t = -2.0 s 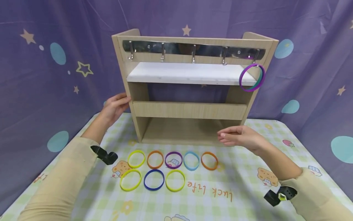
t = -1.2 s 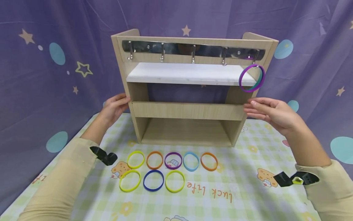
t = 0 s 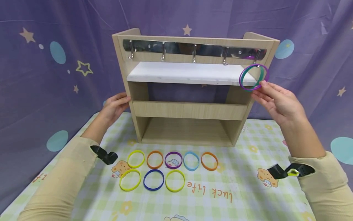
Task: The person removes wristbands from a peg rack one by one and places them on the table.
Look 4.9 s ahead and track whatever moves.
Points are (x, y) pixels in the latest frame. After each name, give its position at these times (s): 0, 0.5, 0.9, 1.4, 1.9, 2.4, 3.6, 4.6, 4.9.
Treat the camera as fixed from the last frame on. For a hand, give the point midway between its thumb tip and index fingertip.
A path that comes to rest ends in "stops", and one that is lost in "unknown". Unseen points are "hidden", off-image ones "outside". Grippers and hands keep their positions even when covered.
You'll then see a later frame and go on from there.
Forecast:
purple wristband: (254, 77) (253, 78) (236, 99) (224, 116) (215, 133) (206, 152) (197, 183) stops
right hand: (256, 84) (257, 82) (242, 97) (229, 113) (218, 129) (207, 147) (198, 175) (219, 143) (228, 129)

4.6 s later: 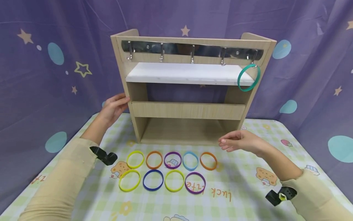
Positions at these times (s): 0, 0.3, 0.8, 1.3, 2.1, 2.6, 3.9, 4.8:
teal wristband: (249, 77) (249, 77) (249, 77) (249, 77) (247, 79) (247, 79) (234, 113) (226, 135)
right hand: (217, 143) (226, 128) (243, 107) (256, 87) (254, 79) (254, 79) (240, 109) (230, 131)

